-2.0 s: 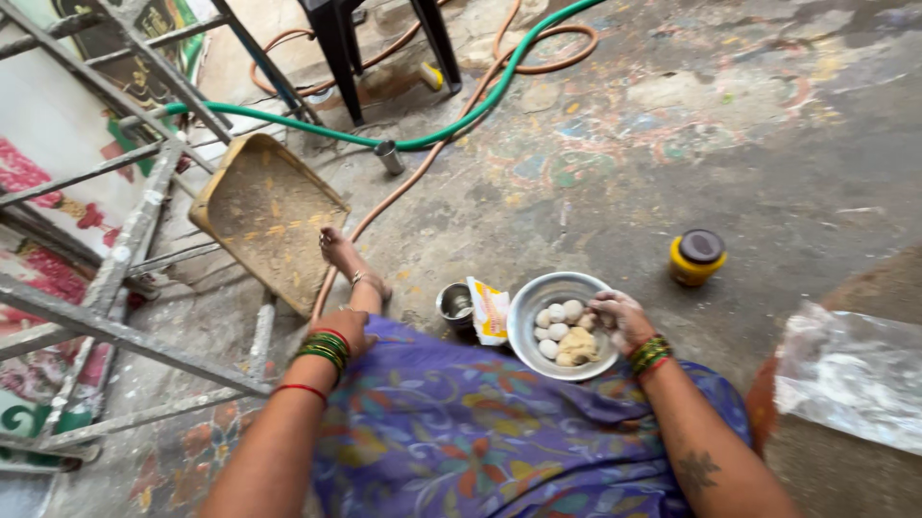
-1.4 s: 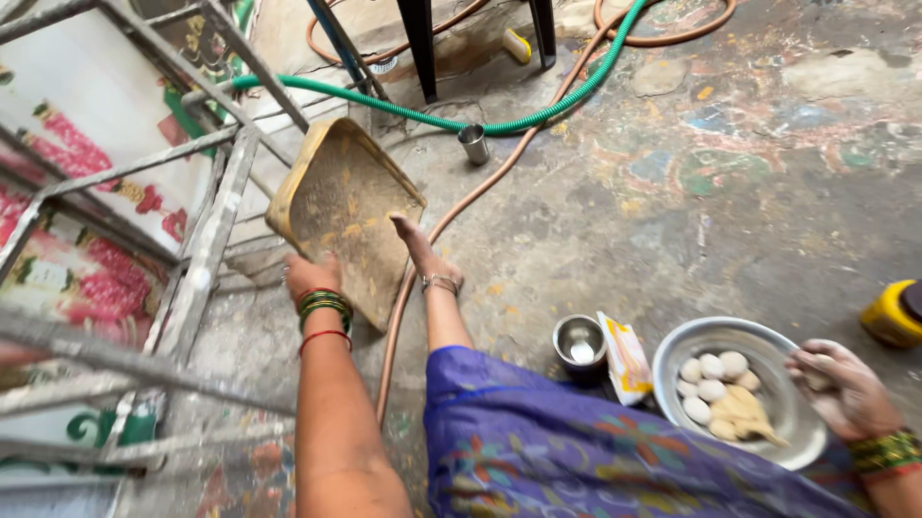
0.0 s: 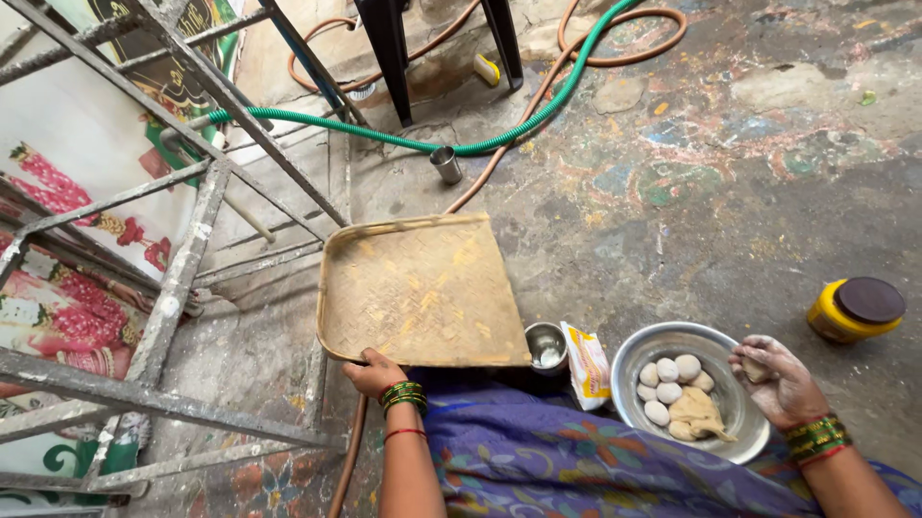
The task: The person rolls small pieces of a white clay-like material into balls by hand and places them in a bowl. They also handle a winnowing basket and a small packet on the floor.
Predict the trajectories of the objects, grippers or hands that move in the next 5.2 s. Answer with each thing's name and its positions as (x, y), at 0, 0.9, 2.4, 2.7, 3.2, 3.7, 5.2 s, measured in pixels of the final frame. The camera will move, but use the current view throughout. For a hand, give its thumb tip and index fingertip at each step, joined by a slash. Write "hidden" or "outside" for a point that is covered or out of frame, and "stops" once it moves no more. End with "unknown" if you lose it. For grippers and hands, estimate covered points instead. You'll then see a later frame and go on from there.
woven winnowing basket: (421, 292) (411, 276) (391, 296) (402, 320) (400, 312) (408, 338) (434, 345)
small round steel pot: (546, 350) (527, 353) (548, 282) stops
yellow and white packet: (586, 366) (586, 366) (586, 366) (586, 366) (562, 371) (584, 364) (556, 378)
small dough ball: (755, 370) (559, 364) hidden hidden hidden hidden (724, 407)
left hand: (363, 351)/(359, 358) (351, 343)/(345, 350) (356, 374)/(345, 374) (365, 393)/(358, 397) (368, 391)/(357, 390) (374, 405)/(360, 403) (564, 431)/(551, 424)
right hand: (754, 351)/(748, 339) (539, 366)/(545, 360) (576, 299)/(574, 287) (578, 306)/(582, 309) (536, 403)/(539, 403) (615, 386)/(602, 368) (719, 377)/(712, 376)

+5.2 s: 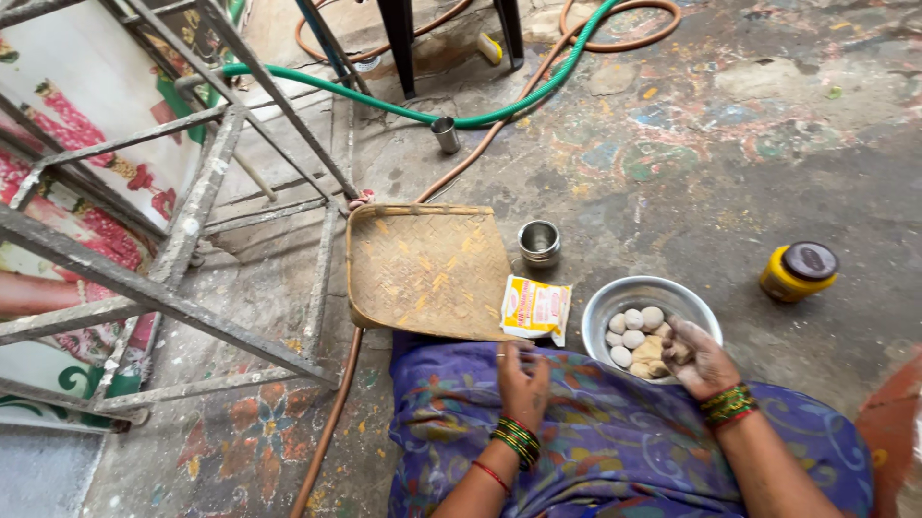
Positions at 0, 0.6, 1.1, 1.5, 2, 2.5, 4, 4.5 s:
small dough ball: (681, 350) (682, 329) (658, 333) (675, 340) (683, 343) (674, 338) (676, 346) outside
left hand: (542, 355)/(531, 350) (613, 384)/(604, 381) (631, 387)/(621, 383) (628, 388)/(618, 385) (621, 389)/(611, 386) (622, 390)/(612, 386) (600, 343)/(607, 344) (627, 366)/(622, 367)
right hand: (680, 324)/(674, 323) (689, 306)/(665, 309) (680, 311)/(673, 331) (680, 313)/(673, 321) (680, 306)/(686, 334) (676, 313)/(670, 317) (688, 321)/(673, 326) outside

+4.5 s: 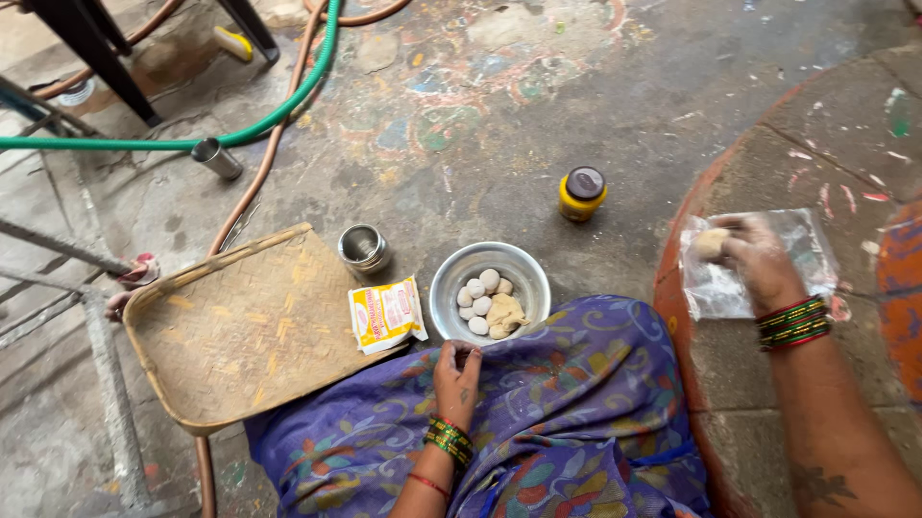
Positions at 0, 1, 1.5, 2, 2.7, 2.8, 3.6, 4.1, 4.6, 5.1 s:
small dough ball: (709, 245) (717, 262) (668, 245) (517, 310) (486, 300) (482, 299) hidden hidden hidden hidden
left hand: (477, 350)/(474, 352) (469, 370)/(466, 375) (473, 385)/(470, 388) (471, 377)/(467, 382) (421, 286)/(428, 281) (438, 282)/(435, 279) (472, 296)/(454, 272) (494, 302)/(472, 267) (492, 306)/(477, 270) (500, 303)/(484, 266)
right hand: (721, 237)/(708, 226) (734, 259)/(729, 247) (686, 240)/(669, 240) (513, 269)/(517, 290) (473, 263)/(479, 281) (471, 271)/(471, 278) (501, 247)/(462, 246) (512, 244)/(459, 239) (501, 247)/(451, 250) (498, 253)/(445, 254)

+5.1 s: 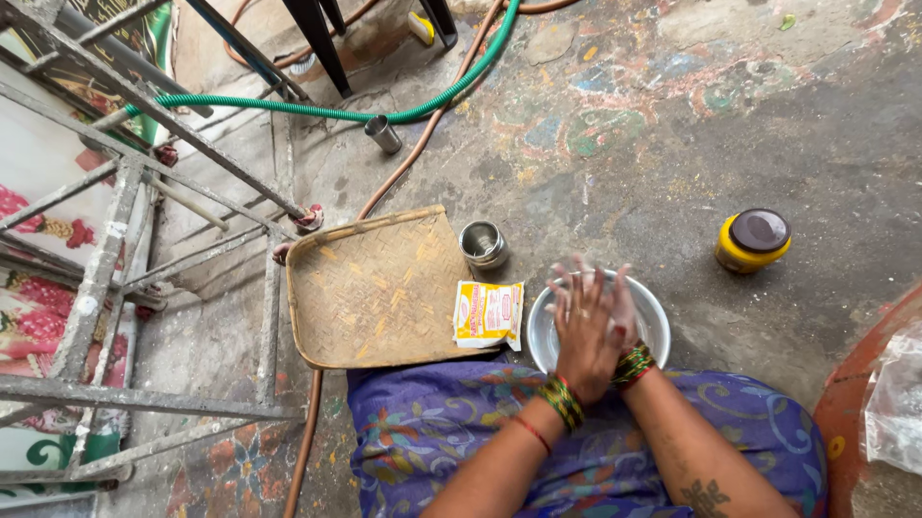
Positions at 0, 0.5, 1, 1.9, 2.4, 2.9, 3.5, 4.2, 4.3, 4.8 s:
left hand: (621, 326)/(613, 279) (633, 324)/(625, 276) (642, 307)/(633, 256) (650, 309)/(641, 257) (600, 291)/(585, 248) (467, 344)/(510, 327) (524, 371)/(531, 374) (550, 377)/(555, 378) (559, 371)/(560, 370) (572, 357)/(557, 351)
right hand: (635, 265)/(574, 252) (631, 266)/(578, 254) (640, 265)/(571, 249) (681, 322)/(656, 267) (628, 277)/(568, 271) (623, 270)/(596, 304) (634, 349)/(636, 334) (631, 358)/(631, 327) (629, 364)/(630, 330) (618, 349)/(623, 335)

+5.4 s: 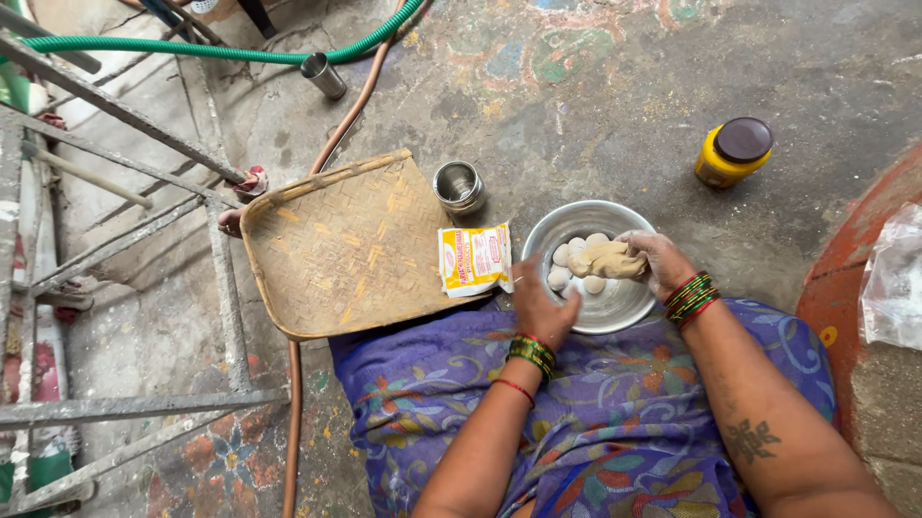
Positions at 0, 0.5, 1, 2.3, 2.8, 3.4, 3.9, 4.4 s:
large beige dough lump: (608, 259) (618, 252) (616, 271) outside outside outside stops
small dough ball: hidden hidden (534, 288) (626, 300) (664, 310) (751, 333) (897, 259) outside
left hand: (571, 288)/(539, 255) (573, 273)/(568, 254) (520, 274)/(529, 269) (617, 303)/(641, 276) (668, 321)/(665, 294) (700, 335)/(699, 316) (621, 312)/(624, 310) (608, 311)/(613, 309)
right hand: (629, 246)/(617, 243) (647, 234)/(626, 228) (625, 251)/(613, 251) outside outside (752, 349)/(749, 318) (898, 273)/(905, 255) outside

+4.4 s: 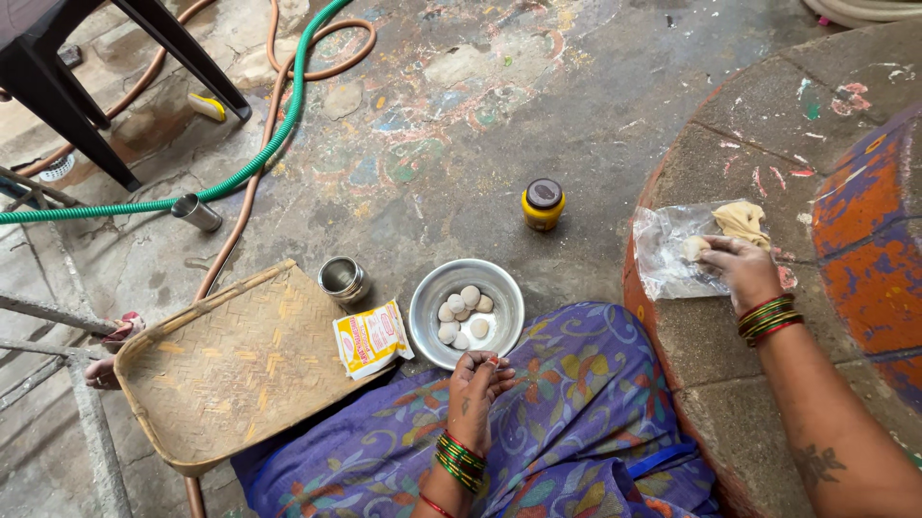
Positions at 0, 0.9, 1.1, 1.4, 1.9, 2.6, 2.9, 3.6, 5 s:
small dough ball: (696, 249) (515, 307) (474, 320) (464, 333) (458, 336) (449, 340) (462, 346) (442, 337) (446, 319)
left hand: (489, 359)/(495, 356) (461, 359)/(468, 358) (421, 352)/(420, 345) (416, 336)/(407, 326) (397, 319)/(421, 301) (412, 311)/(400, 281) (435, 341)/(436, 306) (413, 310)/(402, 287) (436, 315)/(416, 287)
right hand: (704, 252)/(702, 237) (516, 248)/(529, 278) (462, 291)/(458, 297) (456, 297)/(448, 309) (464, 298)/(459, 316) (470, 308)/(441, 284) (481, 294)/(455, 272) (466, 305)/(425, 295) (480, 298)/(436, 287)

